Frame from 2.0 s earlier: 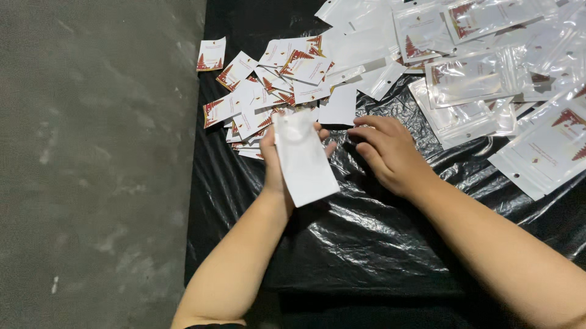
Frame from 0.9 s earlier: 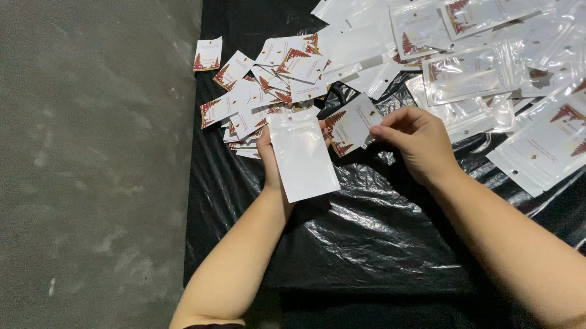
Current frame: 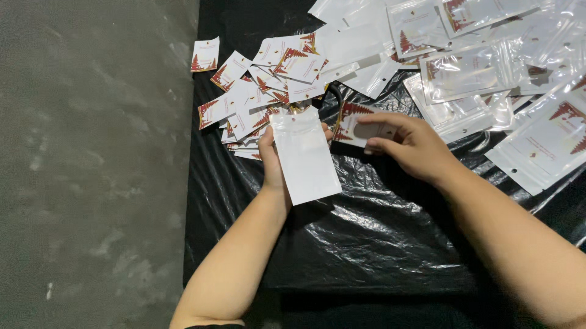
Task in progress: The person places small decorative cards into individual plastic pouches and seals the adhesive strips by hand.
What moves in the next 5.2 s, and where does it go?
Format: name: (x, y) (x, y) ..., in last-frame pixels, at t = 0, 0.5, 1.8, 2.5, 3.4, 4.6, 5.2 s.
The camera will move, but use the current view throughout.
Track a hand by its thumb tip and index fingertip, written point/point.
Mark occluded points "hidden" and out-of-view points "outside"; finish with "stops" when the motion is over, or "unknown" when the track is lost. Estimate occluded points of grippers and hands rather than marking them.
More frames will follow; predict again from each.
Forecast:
white plastic pouch with clear front: (305, 155) (317, 181) (317, 194) (317, 195) (325, 187) (328, 181) (332, 176)
small card with red temple design: (364, 126) (378, 108) (367, 167) (366, 169) (349, 138) (337, 164) (336, 170)
left hand: (270, 125)/(317, 120) (311, 134)/(349, 150) (337, 157)/(357, 156) (338, 156)/(358, 163) (318, 144)/(353, 152) (319, 143)/(343, 150) (319, 141)/(345, 147)
right hand: (369, 143)/(362, 117) (384, 123)/(413, 62) (376, 153)/(362, 149) (373, 153)/(359, 150) (355, 175)/(360, 108) (350, 165)/(348, 133) (351, 161)/(346, 142)

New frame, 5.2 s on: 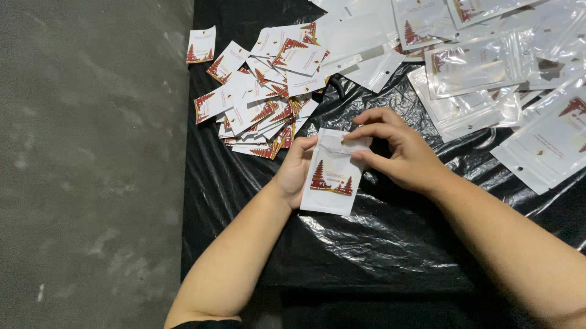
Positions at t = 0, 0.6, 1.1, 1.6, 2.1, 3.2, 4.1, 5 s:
white plastic pouch with clear front: (333, 173) (332, 178) (334, 180) (333, 176) (335, 177) (341, 167) (357, 167) (360, 164)
small card with red temple design: (338, 166) (333, 178) (335, 186) (332, 185) (335, 187) (342, 176) (361, 175) (364, 172)
left hand: (321, 136)/(347, 142) (325, 139)/(351, 147) (324, 138)/(349, 146) (325, 135)/(350, 143) (329, 137)/(352, 146) (343, 142)/(340, 144) (343, 148)/(345, 155) (329, 142)/(334, 168)
right hand: (354, 157)/(349, 138) (355, 162)/(347, 148) (354, 159)/(345, 154) (346, 172)/(342, 151) (342, 179)/(342, 154) (354, 148)/(362, 111) (351, 143)/(352, 140) (368, 123)/(356, 139)

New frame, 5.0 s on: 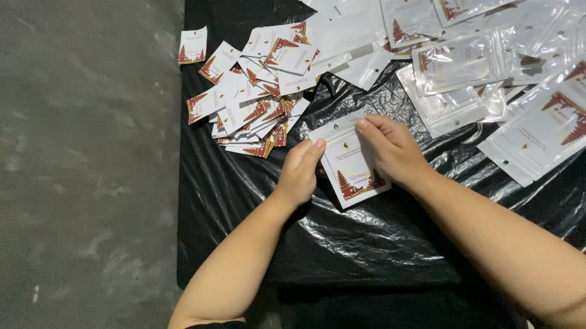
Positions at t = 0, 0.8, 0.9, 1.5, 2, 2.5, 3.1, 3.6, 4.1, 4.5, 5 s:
white plastic pouch with clear front: (350, 160) (312, 134) (312, 134) (498, 81) stops
small card with red temple design: (353, 168) (318, 140) (318, 140) (489, 76) stops
white plastic pouch with clear front: (362, 67) (362, 67) (362, 67) (362, 67) (367, 70) (366, 97) (339, 109) (313, 118) (323, 119) (325, 119) (319, 126)
left hand: (321, 140)/(326, 166) (278, 123)/(297, 130) (278, 120)/(294, 124) (293, 121)/(309, 131) (298, 125)/(308, 127) (297, 127)/(297, 117) (322, 130)/(321, 118) (349, 134)/(320, 114) (350, 130)/(309, 97) (344, 147)/(327, 97) (302, 155)/(312, 95)
right hand: (358, 120)/(347, 137) (346, 143)/(343, 137) (345, 144)/(340, 140) (414, 87)/(434, 73) (351, 127)/(362, 90) (358, 134)/(391, 88) (367, 115)/(365, 111) (350, 151)/(340, 141) (349, 150)/(348, 111) (340, 168)/(342, 112) (340, 167)/(347, 108)

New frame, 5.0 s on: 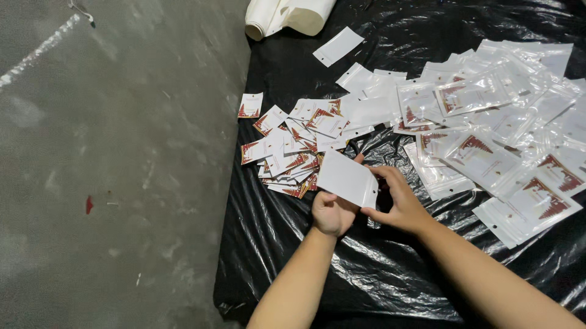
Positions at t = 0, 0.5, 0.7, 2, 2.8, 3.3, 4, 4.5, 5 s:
white plastic pouch with clear front: (348, 179) (361, 172) (365, 173) (293, 168) (311, 183) (299, 178) (297, 171) (292, 169) (289, 164)
small card with red temple design: (330, 141) (330, 141) (330, 141) (330, 141) (330, 141) (330, 141) (331, 147) (355, 140) (374, 124)
left hand: (334, 200)/(344, 156) (367, 200)/(356, 165) (371, 199)/(359, 160) (281, 176)/(305, 157) (309, 190)/(329, 173) (293, 181)/(308, 171) (295, 174)/(301, 161) (292, 173)/(300, 160) (290, 171)/(299, 151)
right hand: (362, 212)/(370, 168) (367, 202)/(374, 168) (370, 202)/(373, 169) (374, 187)/(367, 179) (356, 195)/(352, 193) (345, 154)/(342, 141) (341, 162)/(336, 152) (363, 137)/(384, 125) (388, 128)/(393, 115)

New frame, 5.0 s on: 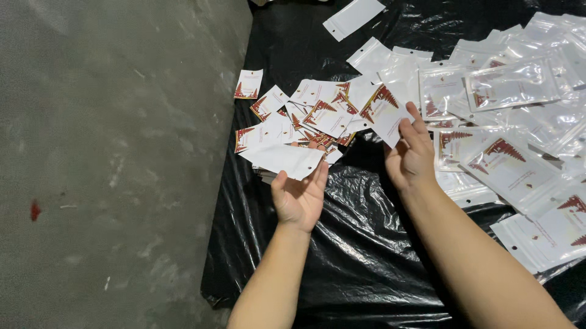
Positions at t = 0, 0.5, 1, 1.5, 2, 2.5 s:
white plastic pouch with clear front: (284, 160) (281, 160) (278, 155) (296, 166) (297, 167) (303, 173)
small card with red temple design: (386, 115) (348, 161) (350, 172) (351, 168) stops
left hand: (283, 170)/(297, 145) (281, 168)/(292, 145) (289, 170)/(297, 145) (326, 189)/(308, 156) (332, 184)/(305, 143) (338, 185)/(315, 143)
right hand: (403, 123)/(411, 107) (356, 167)/(343, 134) (351, 167)/(349, 172) (349, 163)/(347, 167) stops

